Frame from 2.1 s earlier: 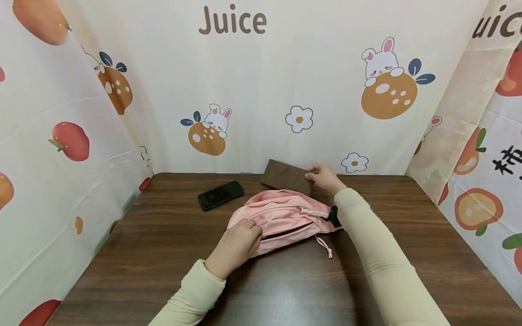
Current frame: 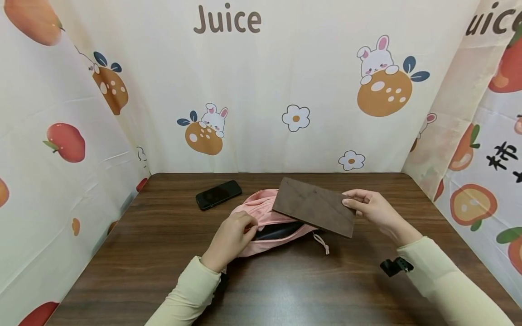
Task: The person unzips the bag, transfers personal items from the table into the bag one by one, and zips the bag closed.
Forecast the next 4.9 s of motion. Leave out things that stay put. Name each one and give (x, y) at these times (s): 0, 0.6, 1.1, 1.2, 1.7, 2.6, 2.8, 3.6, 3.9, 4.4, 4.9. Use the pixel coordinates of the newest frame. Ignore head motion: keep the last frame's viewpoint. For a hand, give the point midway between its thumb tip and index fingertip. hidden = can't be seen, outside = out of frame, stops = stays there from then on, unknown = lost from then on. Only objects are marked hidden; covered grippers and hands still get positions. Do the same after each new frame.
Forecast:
pink waist bag: (268, 216) (269, 211) (278, 215) (278, 215) (278, 213) (277, 210) (277, 210) (276, 209) (275, 209) (272, 208) (271, 209)
brown wallet: (315, 206) (314, 236) (311, 253) (311, 252) (300, 246) (288, 238) (291, 236) (291, 234) (288, 233) (283, 233) (285, 237)
right hand: (344, 200) (340, 227) (337, 241) (335, 240) (326, 236) (311, 228) (314, 227) (311, 225) (305, 224) (300, 223) (301, 231)

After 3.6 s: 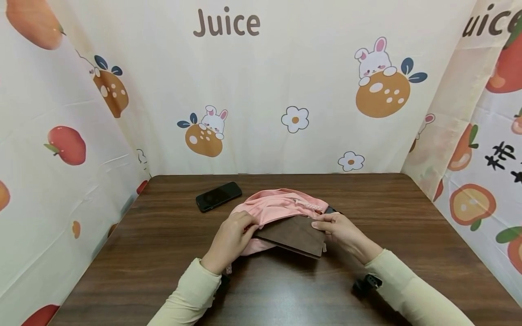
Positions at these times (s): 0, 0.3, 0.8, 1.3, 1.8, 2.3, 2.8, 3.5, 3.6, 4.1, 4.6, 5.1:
brown wallet: (291, 235) (288, 234) (283, 234) (285, 238) (287, 241) (286, 236) (281, 238) (284, 237) (284, 237) (284, 236) (284, 232) (280, 233)
left hand: (258, 229) (259, 228) (260, 229) (259, 232) (267, 231) (269, 228) stops
right hand: (311, 226) (305, 225) (300, 224) (301, 231) (302, 232) (303, 227) (293, 227) (305, 231) (304, 234) (301, 246) (300, 236) (293, 236)

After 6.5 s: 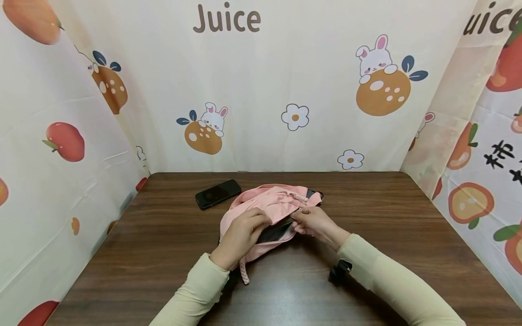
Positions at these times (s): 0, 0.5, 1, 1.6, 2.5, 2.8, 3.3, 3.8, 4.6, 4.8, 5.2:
pink waist bag: (270, 211) (270, 211) (270, 212) (269, 212) (267, 216) (265, 219) stops
left hand: (271, 226) (271, 226) (271, 229) (271, 230) (253, 230) (244, 238) (240, 244) (238, 245) stops
right hand: (292, 219) (289, 217) (297, 218) (294, 217) (289, 222) (278, 230) (260, 252) (250, 269) (253, 271) (256, 268) (260, 260)

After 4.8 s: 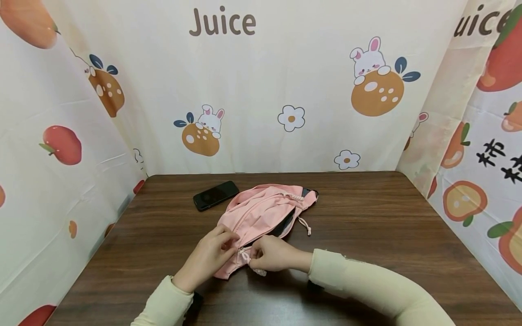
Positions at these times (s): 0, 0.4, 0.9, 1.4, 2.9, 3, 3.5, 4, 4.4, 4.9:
left hand: (236, 247) (237, 248) (237, 249) (235, 250) (233, 247) (239, 246) (248, 245) (246, 246) (243, 246) (241, 246)
right hand: (253, 269) (257, 260) (262, 256) (272, 251) (294, 234) (293, 234) (295, 235) (303, 233) (309, 232) (315, 230)

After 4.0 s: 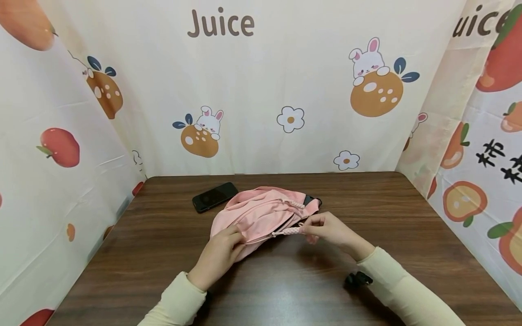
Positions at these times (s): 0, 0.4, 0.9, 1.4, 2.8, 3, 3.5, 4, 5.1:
right hand: (303, 235) (309, 233) (315, 232) (324, 231) (338, 227) (339, 225) (336, 231) (331, 241) (327, 238)

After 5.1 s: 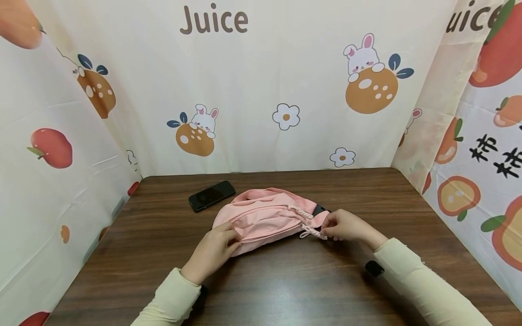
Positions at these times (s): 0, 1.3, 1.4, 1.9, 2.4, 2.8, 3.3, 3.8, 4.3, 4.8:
pink waist bag: (264, 220) (269, 219) (270, 220) (253, 217) (253, 216) (252, 215) (252, 215) (247, 213) (268, 225) (264, 223)
left hand: (240, 245) (272, 226) (278, 222) (300, 205) (306, 210) (304, 216) (304, 210) (299, 196) (292, 190) (275, 195)
right hand: (324, 235) (304, 223) (304, 223) (304, 226) (306, 225) (306, 226) (304, 226) (304, 225) (300, 221) (299, 220)

